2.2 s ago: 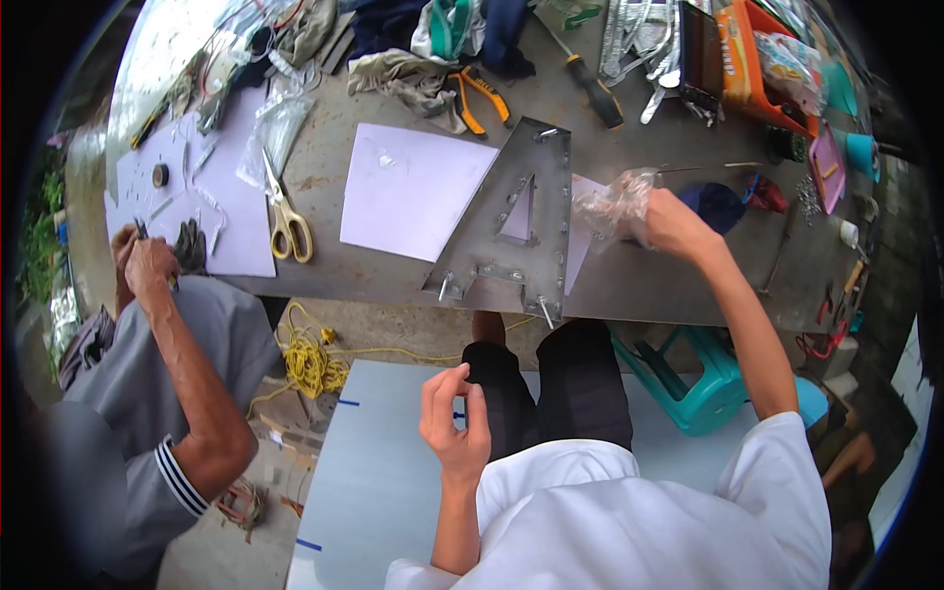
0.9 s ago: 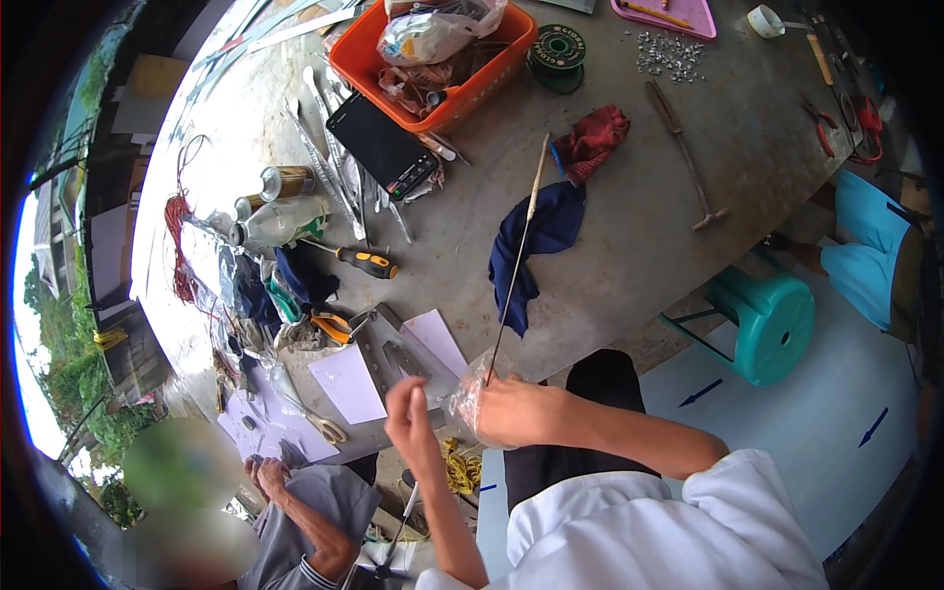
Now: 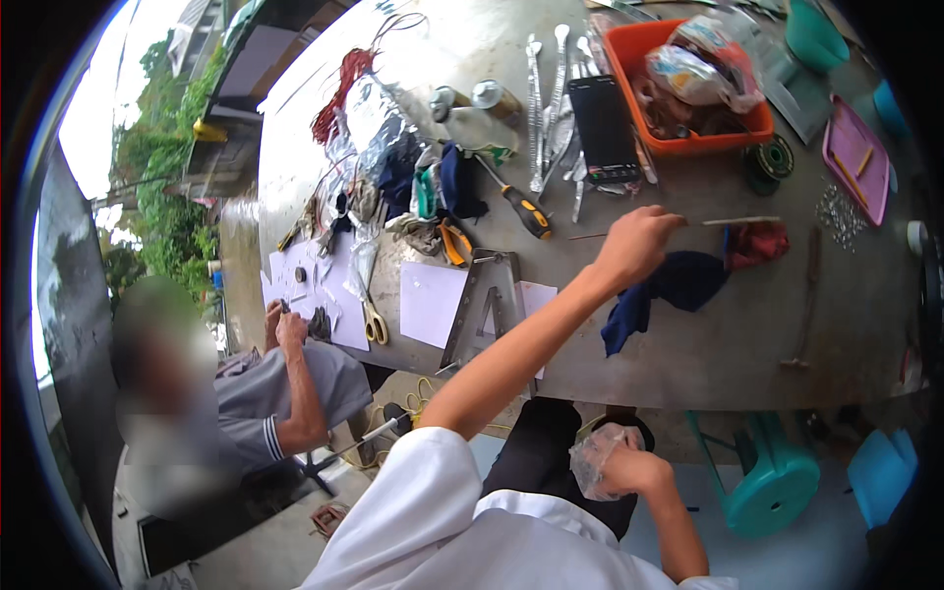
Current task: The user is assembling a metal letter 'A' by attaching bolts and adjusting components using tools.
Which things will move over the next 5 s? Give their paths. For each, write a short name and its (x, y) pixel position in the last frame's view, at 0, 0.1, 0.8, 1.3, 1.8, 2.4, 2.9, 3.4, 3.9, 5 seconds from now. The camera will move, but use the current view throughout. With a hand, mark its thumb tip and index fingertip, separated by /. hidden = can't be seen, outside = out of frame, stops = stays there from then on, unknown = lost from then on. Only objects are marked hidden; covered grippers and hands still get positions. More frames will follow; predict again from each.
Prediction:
clear plastic bag: (602, 460) (605, 482) (587, 480) (598, 548) (578, 543) (583, 517) (602, 505) (589, 502) (576, 499) (559, 521)
thin rod with wooden handle: (681, 226) (684, 220) (674, 199) stops
metal try square: hidden hidden hidden hidden hidden hidden (405, 301) (362, 277) (298, 276) (413, 344)
navy blue cloth: (460, 181) (460, 181) (460, 181) (460, 181) (460, 181) (397, 140) (436, 245) (421, 219) (443, 190) (443, 190)
dark navy cloth: (398, 174) (398, 174) (398, 174) (398, 174) (398, 174) (385, 223) (379, 207) stops
green and white cloth: (428, 186) (428, 186) (428, 186) (428, 186) (428, 186) (367, 205) (356, 215) stops
left hand: (660, 237)/(679, 224) (669, 235)/(685, 214) (561, 417)/(603, 440) (409, 203)/(404, 194) (414, 224)/(410, 224) (377, 237)/(373, 247) (410, 287)/(435, 286) (404, 278)/(419, 259) (346, 278)/(355, 294) (504, 377)/(498, 368)
right hand: (592, 490)/(584, 458) (591, 514)/(587, 471) (558, 523)/(565, 439) (574, 558)/(607, 517) (550, 553)/(590, 514) (557, 535)/(592, 489) (572, 519)/(604, 470) unknown

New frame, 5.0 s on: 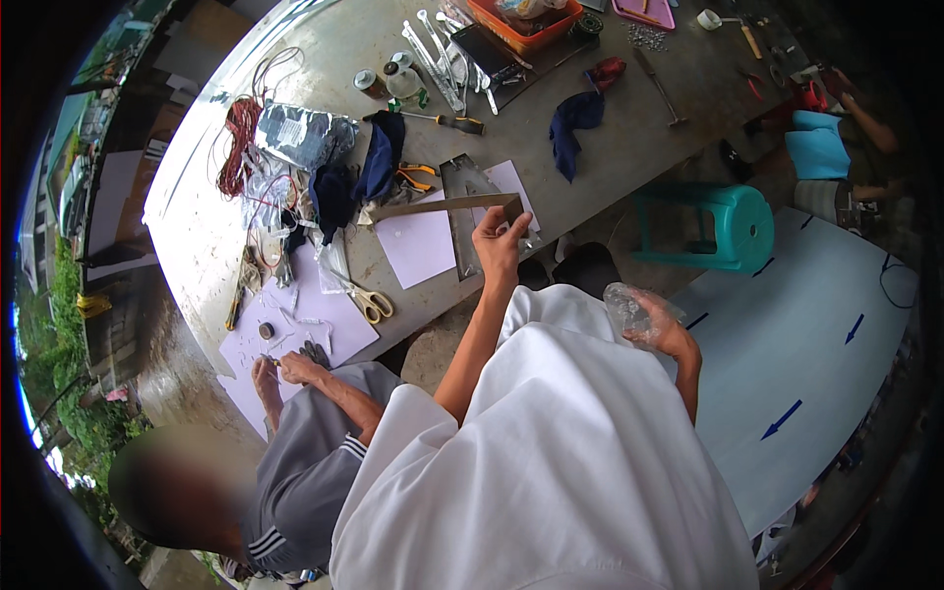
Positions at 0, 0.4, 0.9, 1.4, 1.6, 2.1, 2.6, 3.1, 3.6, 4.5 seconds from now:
clear plastic bag: (637, 313) (664, 263) (697, 232) (701, 231) (701, 232) (692, 235) (685, 231) (684, 234) (679, 301) (605, 241)
metal try square: (460, 204) (438, 209) (446, 213) (448, 212) (445, 212) (446, 212) (445, 208) (444, 200) stops
left hand: (526, 212)/(516, 213) (453, 171)/(451, 177) (454, 177)/(451, 185) (447, 177)/(446, 191) (450, 176)/(451, 190) (451, 175)/(456, 189) (448, 169)/(452, 183) (369, 193)/(340, 232) (371, 162)/(359, 157) (512, 191)/(513, 191)
right hand: (622, 338)/(629, 288) (658, 289)/(646, 239) (700, 256)/(677, 216) (703, 256)/(682, 215) (703, 259)/(684, 216) (692, 263)/(672, 219) (685, 260)/(663, 218) (682, 261)/(665, 217) (667, 315)/(660, 272) (589, 245)/(586, 218)

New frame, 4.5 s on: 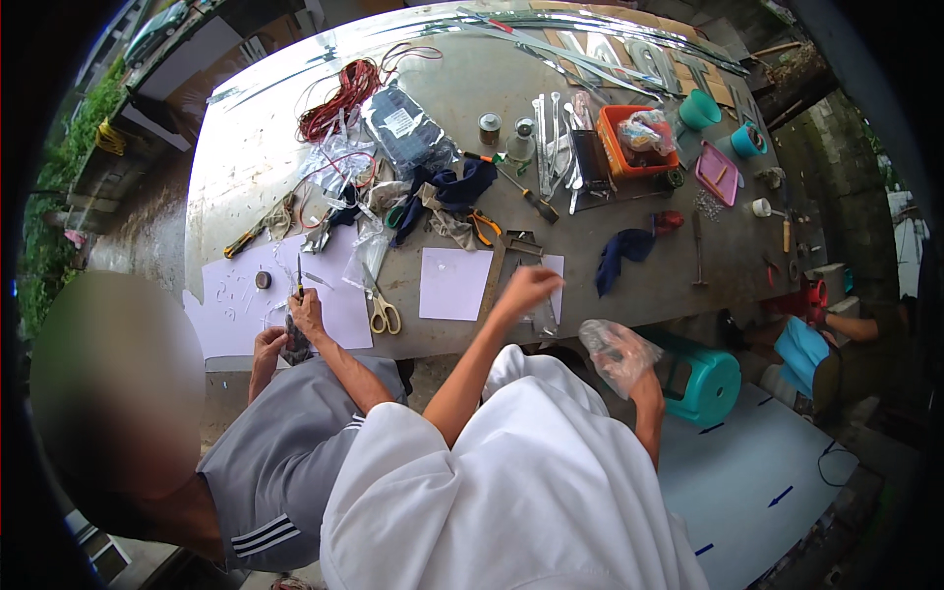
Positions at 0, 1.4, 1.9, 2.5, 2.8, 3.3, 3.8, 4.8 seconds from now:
clear plastic bag: (617, 354) (670, 331) (609, 344) (616, 369) (614, 358) (611, 353) (601, 328) (638, 311)
left hand: (561, 282)/(558, 282) (443, 317)/(439, 311) (575, 305)/(595, 303) (587, 360)/(595, 337) (580, 344)/(585, 318) (570, 341)/(581, 318) (586, 340)/(611, 303) (606, 298)/(605, 295)
right hand: (604, 352)/(609, 330) (684, 324)/(649, 313) (600, 344)/(598, 322) (597, 356)/(593, 347) (624, 342)/(584, 332) (580, 339)/(584, 326) (574, 324)/(576, 307) (664, 337)/(658, 324)

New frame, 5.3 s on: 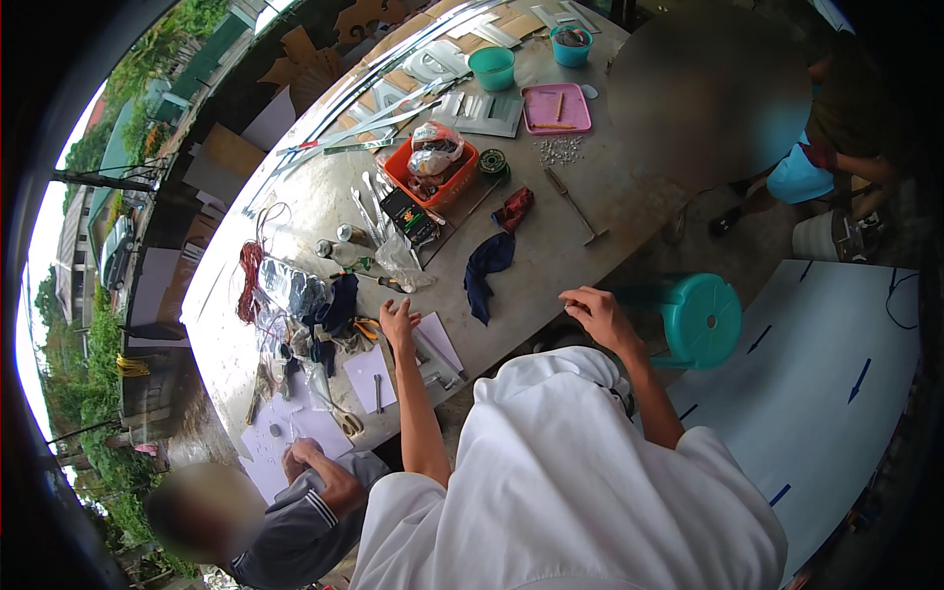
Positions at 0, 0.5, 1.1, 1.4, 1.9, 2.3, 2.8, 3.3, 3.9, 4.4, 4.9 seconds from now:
clear plastic bag: (401, 265) (405, 258) (426, 269) (413, 282) stops
left hand: (405, 299)/(393, 298) (404, 261)/(373, 245) (438, 273)/(427, 272) (462, 318)/(463, 311) (485, 414)/(490, 410) (479, 424)/(488, 420) (476, 403)/(488, 400) (511, 324)/(508, 309) (513, 320)/(515, 314) (389, 223)/(392, 196) (450, 271)/(450, 260)
right hand: (571, 308)/(564, 297) (548, 322)/(542, 312) (563, 321)/(560, 311) (550, 314)/(545, 305) (554, 309)/(548, 300) (543, 306)/(537, 297) (550, 310)/(545, 298) (511, 319)/(506, 307) (596, 345)/(596, 345) (643, 400)/(646, 401) (639, 383)/(642, 381)

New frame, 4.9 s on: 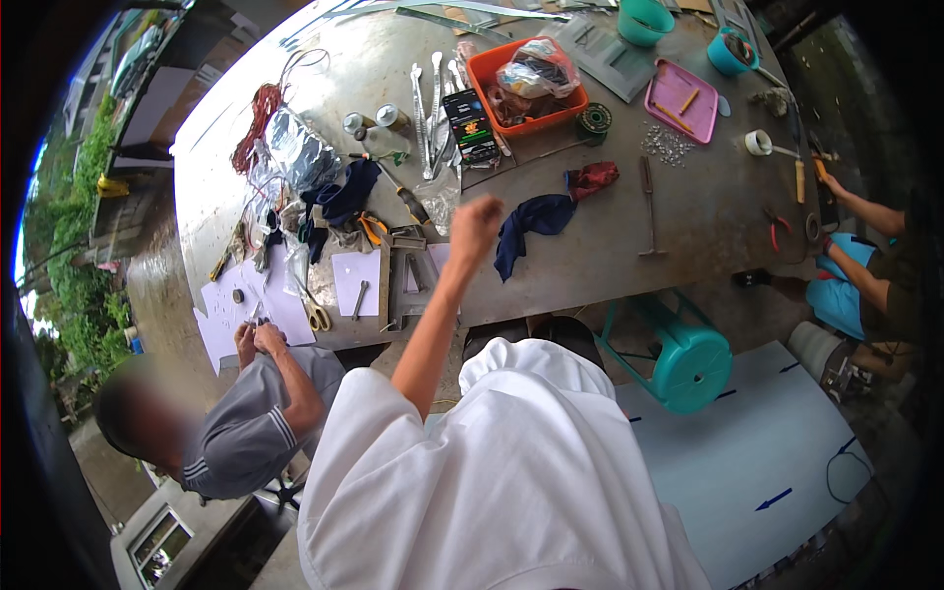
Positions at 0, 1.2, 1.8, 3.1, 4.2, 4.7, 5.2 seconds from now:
left hand: (495, 214)/(500, 202) (397, 249)/(399, 243) (386, 232)/(388, 227) (399, 238)/(397, 230) stops
right hand: (611, 393)/(614, 392) (485, 309)/(485, 304) (454, 264)/(458, 259) (475, 254)/(478, 250) (478, 252)/(482, 251) unknown

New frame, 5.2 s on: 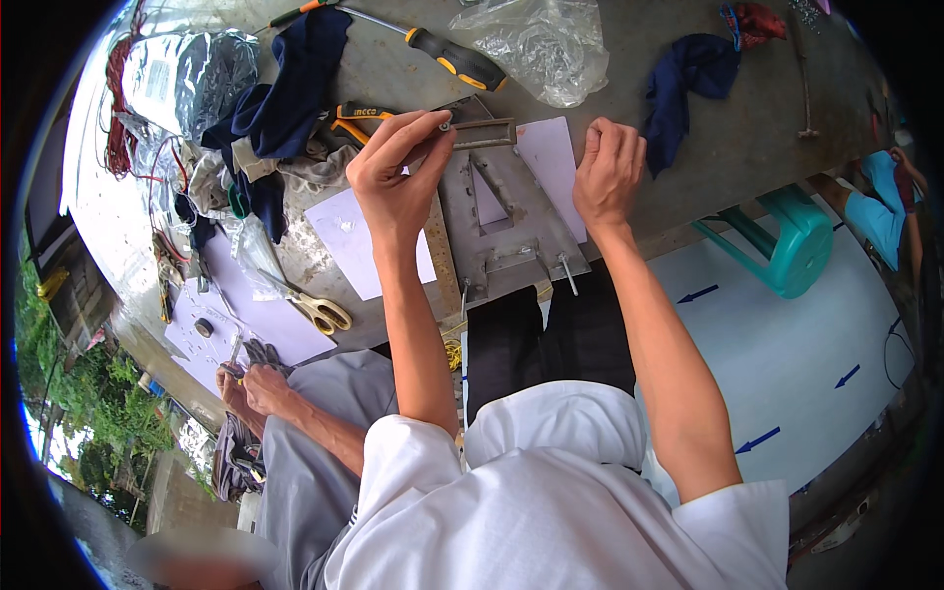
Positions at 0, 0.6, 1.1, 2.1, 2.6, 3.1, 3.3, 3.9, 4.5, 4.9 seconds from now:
left hand: (453, 135)/(443, 112) (453, 133)/(430, 95) (450, 128)/(422, 90) (452, 134)/(440, 106) (442, 136)/(433, 92) (436, 134)/(422, 75) (440, 135)/(416, 76) (433, 137)/(411, 75) (433, 137)/(412, 74) (442, 138)/(406, 82)

